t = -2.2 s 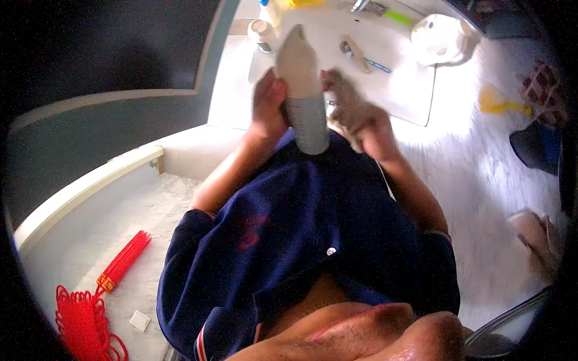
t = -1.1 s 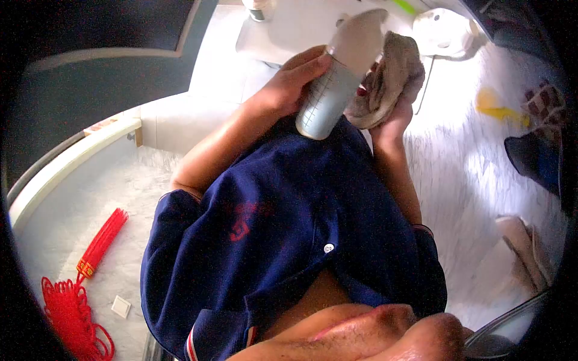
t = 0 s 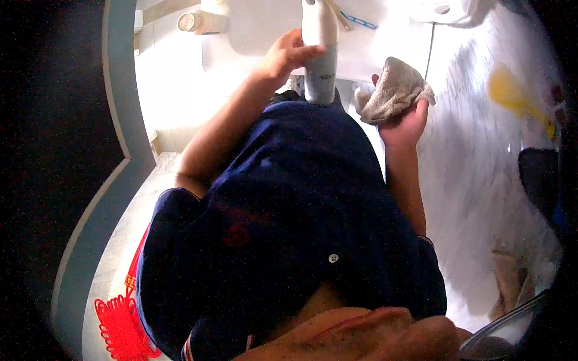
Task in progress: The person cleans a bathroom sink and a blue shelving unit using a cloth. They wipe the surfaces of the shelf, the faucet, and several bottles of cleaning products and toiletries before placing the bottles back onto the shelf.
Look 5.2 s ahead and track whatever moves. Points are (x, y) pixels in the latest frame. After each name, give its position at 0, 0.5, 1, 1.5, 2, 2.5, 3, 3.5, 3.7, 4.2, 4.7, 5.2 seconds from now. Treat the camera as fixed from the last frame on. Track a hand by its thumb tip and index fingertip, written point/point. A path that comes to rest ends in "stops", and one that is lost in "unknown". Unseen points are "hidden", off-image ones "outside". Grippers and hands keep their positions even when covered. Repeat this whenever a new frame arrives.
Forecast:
tall grey and white bottle: (320, 50) (343, 69) (333, 17) (306, 8) (251, 42) (240, 52) (242, 47) (242, 50) (243, 48) (224, 50) (240, 43) (237, 38)
beige cleaning cloth: (394, 90) (387, 33) (362, 31) outside hidden hidden hidden hidden hidden hidden hidden hidden
left hand: (322, 45)/(320, 37) (363, 74)/(346, 53) (341, 39)/(327, 8) (316, 18)/outside (268, 54)/(238, 25) (254, 63)/(234, 36) (255, 57)/(236, 34) (255, 58)/(235, 36) (254, 56)/(235, 35) (235, 54)/(221, 41) (251, 50)/(238, 37) (250, 44)/(236, 32)
right hand: (426, 91)/(400, 69) (373, 37)/(385, 21) (383, 15)/(355, 14) outside unknown

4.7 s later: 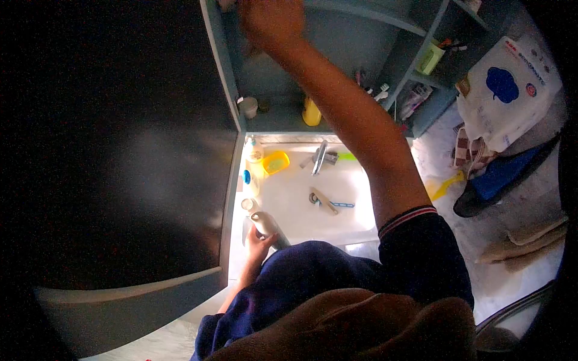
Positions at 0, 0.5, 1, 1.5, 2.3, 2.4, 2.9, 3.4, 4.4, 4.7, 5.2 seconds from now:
tall grey and white bottle: (268, 228) (266, 225) (263, 225) (258, 230) (274, 223) (270, 223) (256, 231) (270, 221) (262, 236) (259, 239) (257, 243)
beige cleaning cloth: (244, 32) (382, 34) (325, 38) (382, 21) (372, 28) (391, 20) outside outside outside outside outside
left hand: (276, 234)/(266, 224) (275, 229)/(265, 220) (270, 228)/(262, 222) (263, 231)/(256, 227) (281, 226)/(273, 221) (276, 226)/(269, 222) (255, 230)/(250, 228) (272, 222)/(266, 220) (260, 233)/(255, 231) (256, 236)/(251, 234) (254, 238)/(250, 237)
right hand: outside (380, 18)/(390, 16) (335, 0)/outside (370, 14)/(380, 12) (377, 13)/(374, 6) (395, 12)/(394, 6) outside outside outside outside outside

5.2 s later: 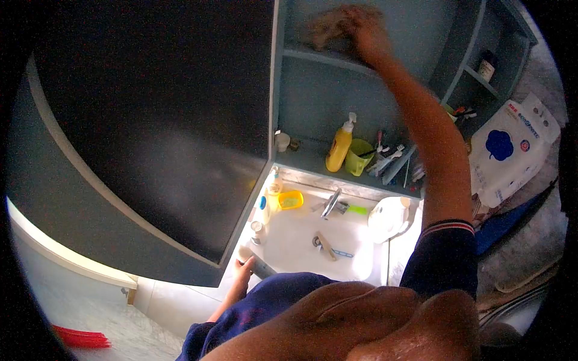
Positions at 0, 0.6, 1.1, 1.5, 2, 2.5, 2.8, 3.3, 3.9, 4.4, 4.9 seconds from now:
beige cleaning cloth: (330, 27) outside (328, 7) (429, 20) (384, 11) (341, 33) (315, 50) (376, 63) (365, 60) (356, 70) (353, 59)
right hand: (350, 25)/(350, 13) outside outside (433, 0)/(442, 5) outside (296, 32)/(297, 13) (304, 43)/(298, 37) (388, 49)/(401, 43) (300, 58)/(307, 45) (341, 61)/(332, 49) (342, 55)/(337, 46)

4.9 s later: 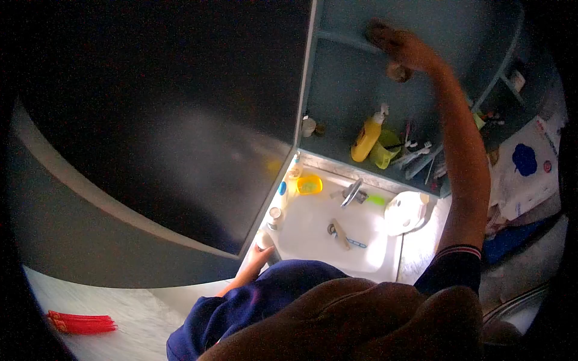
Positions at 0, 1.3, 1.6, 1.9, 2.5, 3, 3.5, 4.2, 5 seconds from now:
beige cleaning cloth: (390, 50) (438, 79) (406, 59) (346, 47) (391, 68) (442, 85) (444, 86) (413, 78) (465, 110)
right hand: (380, 44)/(373, 33) (431, 65)/(435, 69) (365, 38)/(368, 36) (329, 29)/(322, 24) (394, 45)/(395, 42) (451, 72)/(460, 68) (451, 82)/(457, 72) (413, 55)/(414, 45) (444, 70)/(450, 72)

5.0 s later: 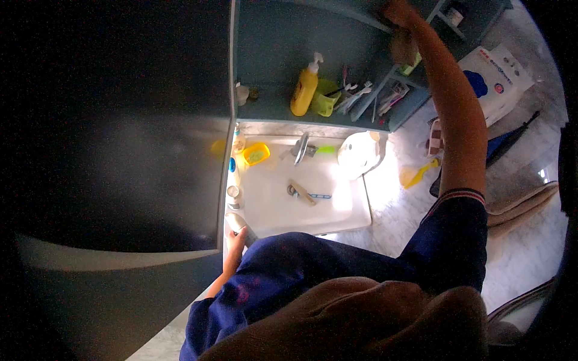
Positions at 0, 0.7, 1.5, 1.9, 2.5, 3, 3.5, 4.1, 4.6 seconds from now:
tall grey and white bottle: (240, 227) (241, 230) (238, 229) (239, 228) (241, 230) (240, 229) (240, 228) (258, 224) (275, 215)
beige cleaning cloth: (403, 45) (390, 41) (397, 78) (385, 50) (401, 53) (395, 55) (387, 50) (389, 57) (345, 214)
left hand: (245, 227)/(242, 230) (247, 232)/(242, 233) (245, 231)/(239, 230) (246, 230)/(239, 231) (246, 231)/(238, 232) (247, 232)/(240, 231) (245, 233)/(237, 231) (268, 227)/(258, 225) (284, 218)/(274, 211)
right hand: (377, 12)/(383, 13) (380, 10)/(389, 20) (418, 36)/(416, 36) (364, 10)/(367, 2) (376, 16)/(383, 17) (380, 16)/(387, 15) (383, 19)/(389, 18) (389, 16)/(396, 20) (340, 195)/(339, 196)

